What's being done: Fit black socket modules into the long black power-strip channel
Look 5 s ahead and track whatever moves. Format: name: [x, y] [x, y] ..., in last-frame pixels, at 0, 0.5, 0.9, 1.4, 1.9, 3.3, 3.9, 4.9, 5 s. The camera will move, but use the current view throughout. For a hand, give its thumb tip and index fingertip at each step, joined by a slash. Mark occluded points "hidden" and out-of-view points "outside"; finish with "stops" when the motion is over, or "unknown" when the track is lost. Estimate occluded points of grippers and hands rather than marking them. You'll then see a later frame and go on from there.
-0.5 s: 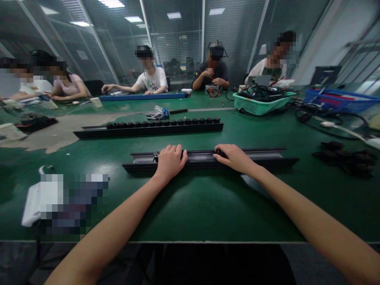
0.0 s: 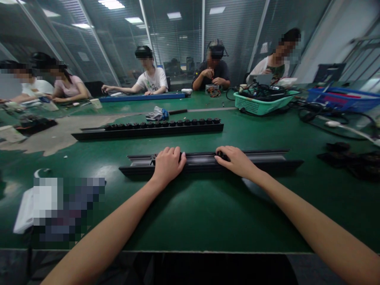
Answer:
black socket module: [222, 155] [225, 155] [227, 155] [228, 155] [231, 154] [235, 154] [236, 153] [239, 153] [239, 153]
right hand: [216, 158]/[216, 156] [219, 158]/[219, 155] [221, 157]/[222, 155] [220, 155]/[223, 155] [224, 155]/[226, 155] [229, 155]/[231, 154] [230, 156]/[233, 153] [232, 156]/[237, 152] [233, 156]/[238, 152]

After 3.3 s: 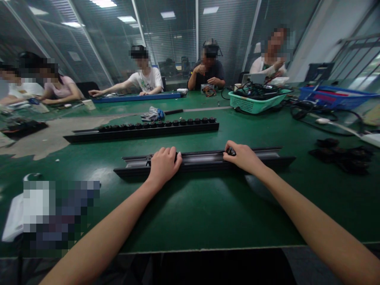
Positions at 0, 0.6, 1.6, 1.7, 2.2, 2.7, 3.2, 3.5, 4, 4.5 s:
black socket module: [231, 152] [232, 151] [235, 151] [235, 151] [238, 151] [238, 151] [240, 151] [241, 152] [243, 151] [247, 151]
right hand: [225, 153]/[227, 152] [226, 154]/[229, 152] [228, 154]/[233, 151] [228, 154]/[233, 150] [231, 154]/[236, 151] [232, 155]/[236, 151] [232, 154]/[236, 152] [233, 154]/[237, 152] [234, 154]/[238, 152] [239, 153]/[243, 151]

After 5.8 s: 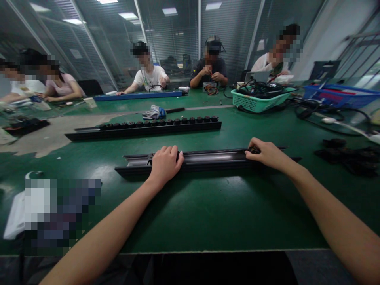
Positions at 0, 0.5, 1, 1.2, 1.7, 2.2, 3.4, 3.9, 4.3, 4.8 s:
black socket module: [254, 150] [255, 150] [257, 150] [258, 149] [259, 149] [260, 149] [263, 149] [264, 148] [267, 148] [269, 148]
right hand: [245, 154]/[250, 151] [246, 153]/[251, 151] [248, 153]/[253, 151] [249, 153]/[253, 151] [250, 153]/[255, 151] [251, 153]/[256, 151] [253, 153]/[258, 151] [255, 153]/[259, 150] [257, 152]/[263, 150] [259, 152]/[264, 150]

